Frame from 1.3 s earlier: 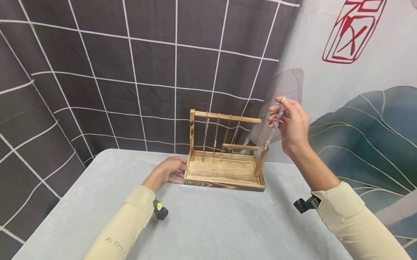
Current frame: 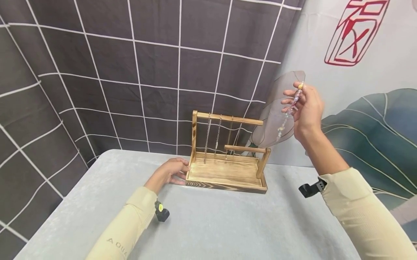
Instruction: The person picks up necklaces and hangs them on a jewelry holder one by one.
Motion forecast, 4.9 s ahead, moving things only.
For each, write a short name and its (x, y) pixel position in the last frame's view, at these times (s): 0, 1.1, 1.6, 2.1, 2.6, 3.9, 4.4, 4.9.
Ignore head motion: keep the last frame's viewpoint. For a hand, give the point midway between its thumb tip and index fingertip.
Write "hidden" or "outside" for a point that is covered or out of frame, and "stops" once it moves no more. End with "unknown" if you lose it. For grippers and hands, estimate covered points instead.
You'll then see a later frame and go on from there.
pastel beaded necklace: (287, 116) (261, 133) (254, 138) (255, 136) (256, 129) (250, 136) (245, 142) (243, 142)
right hand: (301, 84) (270, 110) (261, 117) (262, 112) (262, 103) (253, 116) (251, 128) (252, 131)

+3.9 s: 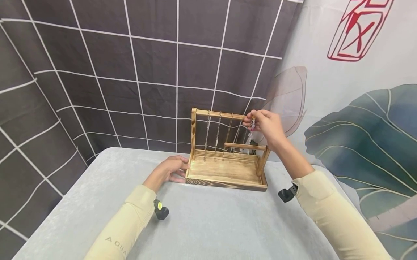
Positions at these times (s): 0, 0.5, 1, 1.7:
pastel beaded necklace: (250, 134) (245, 140) (243, 140) (241, 140)
right hand: (253, 114) (251, 125) (252, 129) (247, 132)

